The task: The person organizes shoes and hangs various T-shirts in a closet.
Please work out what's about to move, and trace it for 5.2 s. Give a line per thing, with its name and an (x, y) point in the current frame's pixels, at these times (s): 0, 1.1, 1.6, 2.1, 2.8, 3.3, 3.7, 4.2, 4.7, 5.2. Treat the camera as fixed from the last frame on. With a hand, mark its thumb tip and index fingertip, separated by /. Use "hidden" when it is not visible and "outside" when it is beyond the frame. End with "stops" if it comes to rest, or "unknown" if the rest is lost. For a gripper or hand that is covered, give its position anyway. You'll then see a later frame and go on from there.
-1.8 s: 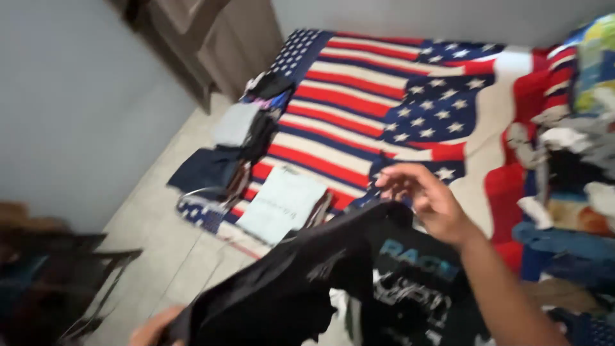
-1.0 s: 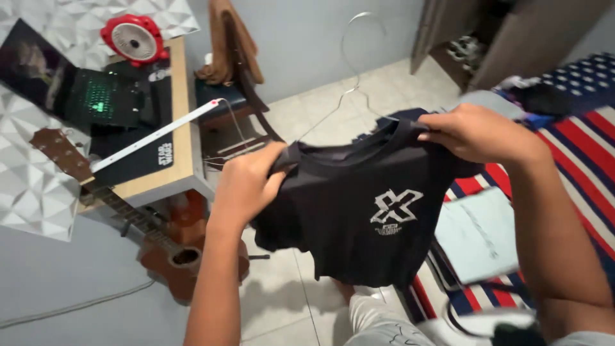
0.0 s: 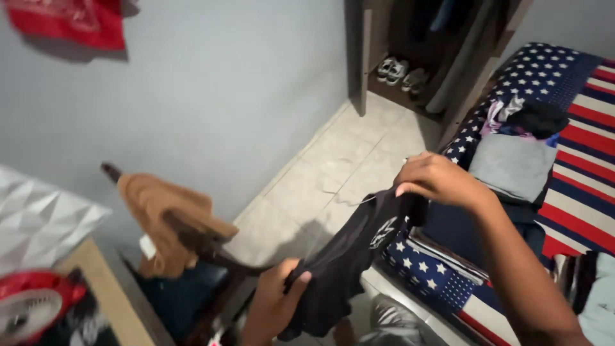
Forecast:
black X-logo T-shirt on hanger: (341, 264) outside outside outside outside outside outside hidden hidden hidden
left hand: (308, 270)/(303, 269) outside outside outside outside outside outside outside (436, 106)/(436, 114) (471, 277)/(469, 282)
right hand: (397, 199)/(399, 192) outside outside outside outside outside outside outside (420, 153)/(421, 153) (431, 345)/(436, 342)

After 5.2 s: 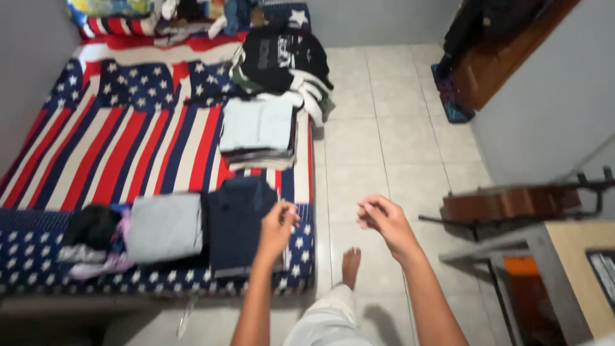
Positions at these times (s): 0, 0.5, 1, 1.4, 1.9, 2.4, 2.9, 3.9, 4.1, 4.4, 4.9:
black RAGE T-shirt on hanger: (283, 58) (283, 58) (283, 58) (283, 58) (283, 58) (277, 54) outside outside (360, 4) (376, 73) (413, 214)
left hand: (290, 208)/(294, 208) (330, 84)/(332, 86) (313, 78)/(313, 78) (272, 67)/(266, 68) (250, 74)/(238, 80) (251, 67)/(246, 70) outside outside outside outside outside
right hand: (366, 204)/(359, 203) (386, 69)/(380, 73) (334, 14)/(330, 19) (287, 23)/(286, 25) (249, 44)/(237, 45) (245, 16)/(241, 18) outside outside outside (332, 125)/(305, 118) (447, 223)/(453, 221)

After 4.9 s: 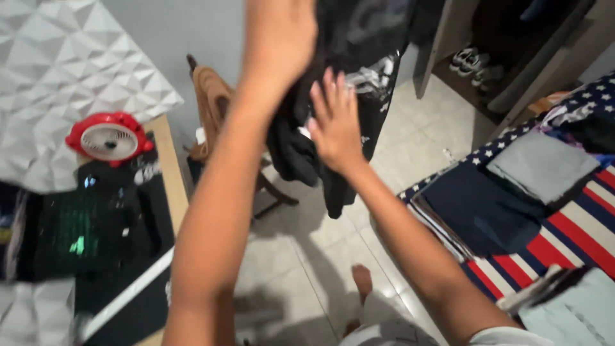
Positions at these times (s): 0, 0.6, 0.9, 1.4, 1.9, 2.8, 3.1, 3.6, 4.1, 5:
black RAGE T-shirt on hanger: (346, 91) (309, 8) outside outside outside outside outside outside outside outside
right hand: (319, 129)/(323, 95) outside outside outside outside outside outside outside outside outside

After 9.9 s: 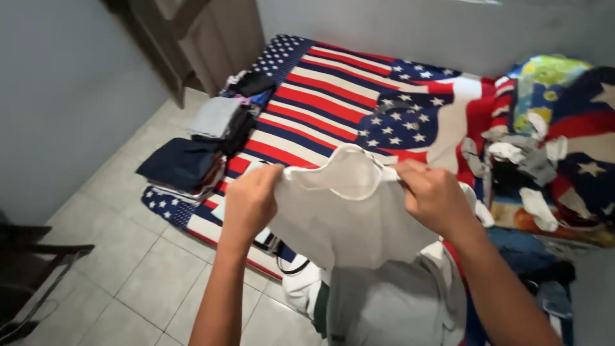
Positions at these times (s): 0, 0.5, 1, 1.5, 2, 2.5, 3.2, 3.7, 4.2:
plain white T-shirt on hanger: (351, 221) (94, 278) outside outside outside outside (21, 0) outside outside
left hand: (276, 190)/(286, 178) outside outside outside outside outside (25, 18)/(33, 20) outside outside
right hand: (407, 181)/(394, 169) (194, 162)/(181, 161) (88, 202)/(83, 200) outside/(7, 157) outside outside outside outside outside

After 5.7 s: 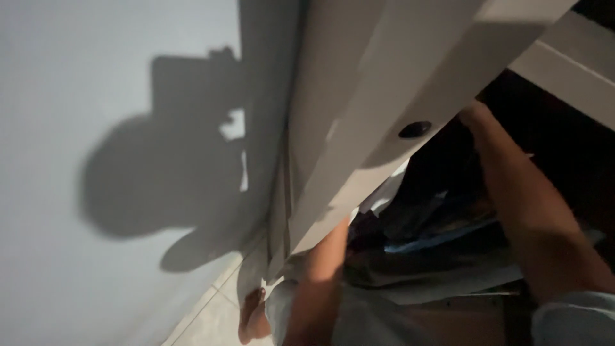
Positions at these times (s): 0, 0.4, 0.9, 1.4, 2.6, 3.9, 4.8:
plain white T-shirt on hanger: (386, 190) (392, 137) (392, 137) (392, 137) hidden hidden hidden
closet door with round hole: (384, 125) (242, 125) (170, 72) (203, 159) stops
left hand: (359, 152)/(353, 147) (313, 193)/(314, 186) (241, 205)/(237, 204) outside/(283, 344) unknown
right hand: (455, 87)/(451, 85) (450, 80)/(447, 80) (385, 247)/(394, 235) outside unknown

